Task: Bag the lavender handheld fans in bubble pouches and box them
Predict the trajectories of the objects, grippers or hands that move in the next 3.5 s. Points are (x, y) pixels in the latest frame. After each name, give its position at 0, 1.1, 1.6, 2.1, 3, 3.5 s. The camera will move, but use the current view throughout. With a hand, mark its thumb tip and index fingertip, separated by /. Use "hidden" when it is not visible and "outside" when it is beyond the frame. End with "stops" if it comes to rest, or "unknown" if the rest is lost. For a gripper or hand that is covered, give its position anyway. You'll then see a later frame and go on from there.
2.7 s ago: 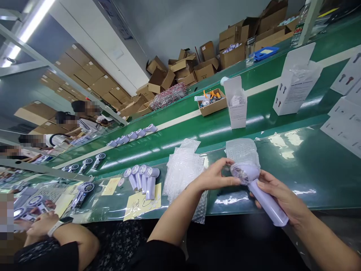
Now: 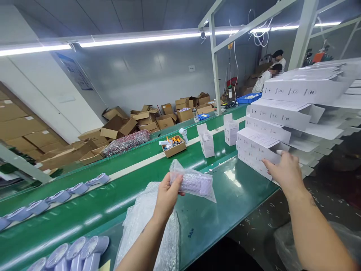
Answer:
clear bubble pouch: (193, 182) (199, 169) (196, 155) (194, 143) stops
white product box: (265, 160) (202, 192) (199, 166) (196, 145) stops
lavender handheld fan: (94, 253) (94, 253) (81, 257) (115, 234) (208, 232) (219, 224)
clear bubble pouch: hidden hidden hidden (154, 254) (181, 203) (189, 190)
left hand: (185, 177)/(183, 178) (202, 182)/(195, 175) (102, 240)/(99, 247) (116, 233)/(119, 244) (184, 216)/(188, 215) (202, 221)/(206, 215)
right hand: (262, 157)/(270, 152) (201, 198)/(199, 182) unknown

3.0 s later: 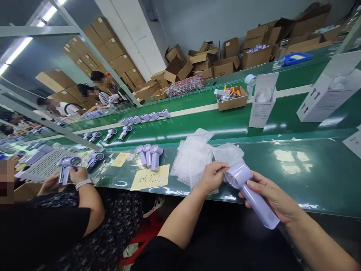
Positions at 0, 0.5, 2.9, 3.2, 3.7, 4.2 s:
lavender handheld fan: (252, 194) (276, 189) (255, 137) (270, 121) (275, 146) hidden
clear bubble pouch: (228, 156) (243, 148) (237, 133) (244, 121) (262, 141) (251, 100)
white product box: hidden hidden hidden (251, 146) (254, 145) (251, 108)
left hand: (229, 168)/(233, 169) (251, 183)/(258, 181) (223, 120)/(220, 124) (237, 108)/(232, 111) (272, 163)/(265, 146) (160, 164)/(156, 165)
right hand: (246, 184)/(240, 172) (263, 177)/(257, 168) unknown

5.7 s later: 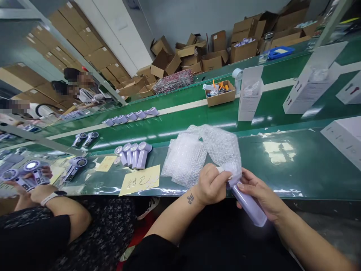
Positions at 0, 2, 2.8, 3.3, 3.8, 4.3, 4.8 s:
lavender handheld fan: (246, 197) (251, 145) (233, 132) hidden hidden hidden hidden
clear bubble pouch: (222, 149) (226, 143) (228, 122) (237, 103) (247, 93) stops
white product box: (344, 139) (342, 149) (222, 144) (238, 108) (247, 98) stops
lavender handheld fan: (143, 154) (143, 154) (143, 154) (137, 152) (146, 154) (218, 158) (235, 186)
clear bubble pouch: hidden hidden hidden (192, 168) (192, 168) (191, 165) (211, 150)
left hand: (222, 178)/(230, 174) (223, 120)/(219, 126) (239, 131)/(232, 124) (144, 152)/(142, 156) (150, 155)/(149, 164) (183, 183)/(186, 182) (212, 164)/(214, 166)
right hand: (238, 184)/(233, 169) (360, 165)/(353, 161) (223, 148)/(227, 131) (228, 111)/(233, 99) (214, 126)/(214, 123) (220, 157)/(218, 152) (229, 178)/(225, 167)

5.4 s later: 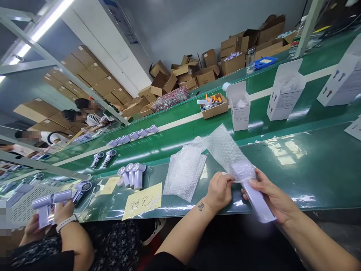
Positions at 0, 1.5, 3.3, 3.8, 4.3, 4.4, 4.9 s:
lavender handheld fan: (253, 190) (249, 151) (225, 153) hidden hidden hidden hidden
clear bubble pouch: (227, 152) (236, 147) (222, 135) (224, 119) (227, 106) stops
white product box: hidden hidden (225, 157) (228, 131) (229, 112) (230, 109) (230, 109)
lavender handheld fan: (139, 175) (139, 175) (139, 175) (139, 175) (160, 169) (170, 157) (267, 159)
clear bubble pouch: hidden hidden hidden hidden (204, 141) (204, 141) (214, 140)
left hand: (229, 180)/(233, 180) (240, 141)/(227, 134) (226, 139)/(215, 134) (164, 162)/(164, 163) (156, 171)/(161, 176) (169, 164)/(174, 167) (194, 150)/(198, 148)

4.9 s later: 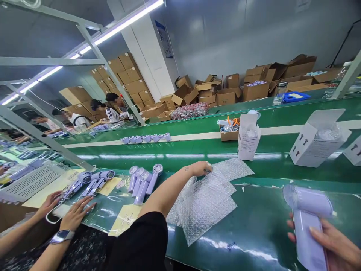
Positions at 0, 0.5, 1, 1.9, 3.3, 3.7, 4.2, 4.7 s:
lavender handheld fan: (307, 222) (282, 228) (273, 220) outside (308, 227) outside (348, 241) (311, 217)
clear bubble pouch: (231, 169) (234, 166) (258, 184) (304, 208) (285, 205) (314, 191) (294, 198) (266, 178)
left hand: (206, 173)/(211, 172) (212, 160)/(216, 161) (242, 179)/(246, 182) (260, 226)/(274, 233) (288, 178)/(276, 179) (292, 204)/(268, 156) (278, 181)/(260, 171) (231, 157)/(228, 154)
right hand: (304, 225)/(296, 208) (283, 229)/(270, 212) (268, 214)/(260, 195) (309, 265)/(293, 237) (307, 208)/(310, 198) (339, 188)/(339, 188) unknown

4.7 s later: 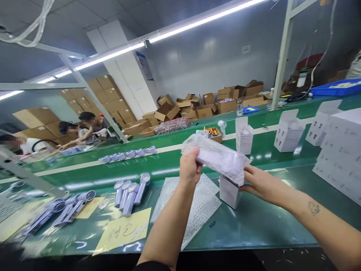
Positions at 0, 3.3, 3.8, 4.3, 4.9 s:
white product box: (231, 188) hidden hidden (217, 145) (217, 145)
lavender handheld fan: (142, 187) hidden hidden (237, 222) (245, 228)
clear bubble pouch: (197, 211) hidden hidden (205, 178) (219, 176)

